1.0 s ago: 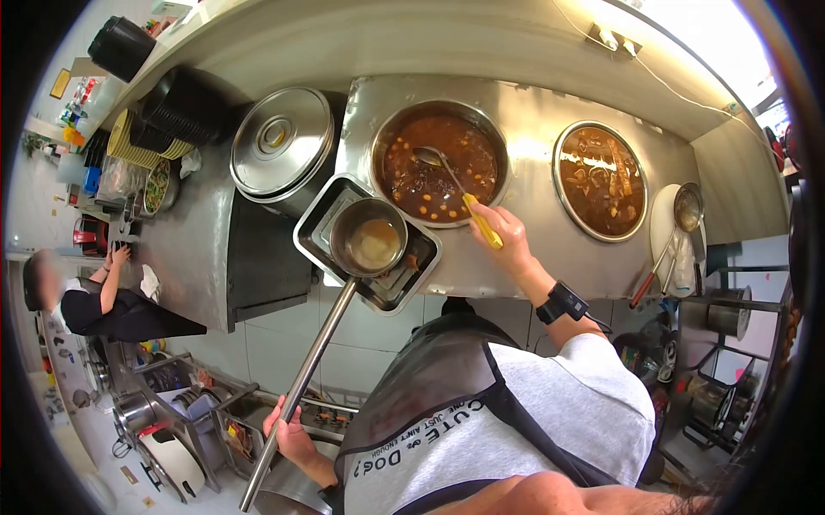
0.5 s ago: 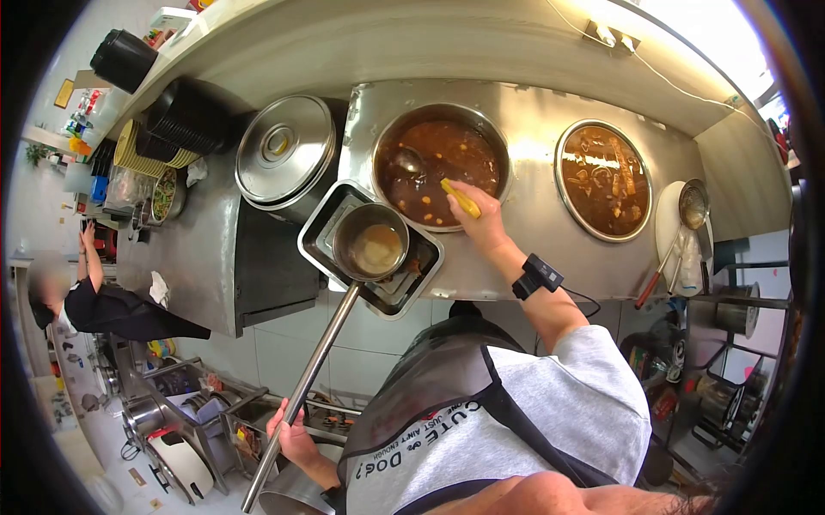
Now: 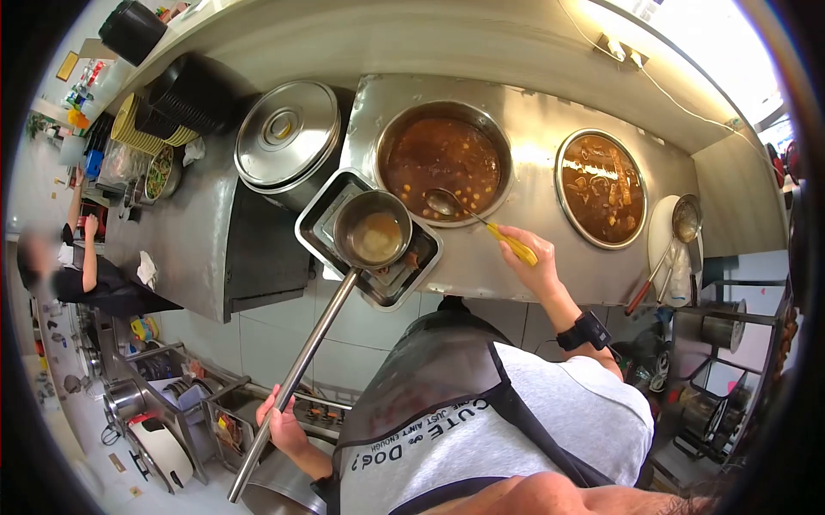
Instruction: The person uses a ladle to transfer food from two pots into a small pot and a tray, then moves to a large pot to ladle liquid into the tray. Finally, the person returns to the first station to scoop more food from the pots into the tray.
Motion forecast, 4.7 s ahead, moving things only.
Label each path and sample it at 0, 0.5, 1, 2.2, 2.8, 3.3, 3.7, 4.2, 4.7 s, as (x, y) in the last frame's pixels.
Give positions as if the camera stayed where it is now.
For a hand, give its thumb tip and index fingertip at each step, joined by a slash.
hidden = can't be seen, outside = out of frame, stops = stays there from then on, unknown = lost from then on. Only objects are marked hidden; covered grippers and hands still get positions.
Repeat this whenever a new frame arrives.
small ladle with yellow handle: (480, 220) (476, 211) (497, 190) (512, 222) (509, 213) (506, 207) (504, 198) (498, 184) (489, 168)
right hand: (504, 243)/(505, 228) (499, 243)/(500, 225) (516, 219)/(518, 210) (547, 241)/(543, 233) (539, 227)/(535, 220) (535, 221)/(531, 214) (531, 212)/(528, 205) (524, 196)/(522, 189) (511, 176)/(509, 169)

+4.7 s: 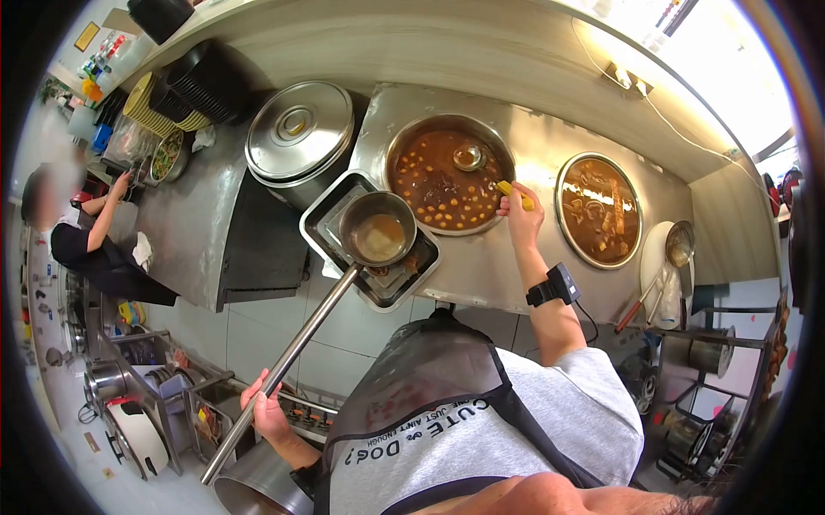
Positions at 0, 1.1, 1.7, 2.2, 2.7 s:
small ladle with yellow handle: (494, 180) (454, 179) (436, 236) (447, 248) (509, 221)
right hand: (514, 189)/(512, 183) (490, 190)/(485, 182) (489, 280)/(480, 258) (501, 289)/(498, 267) (541, 239)/(539, 232)

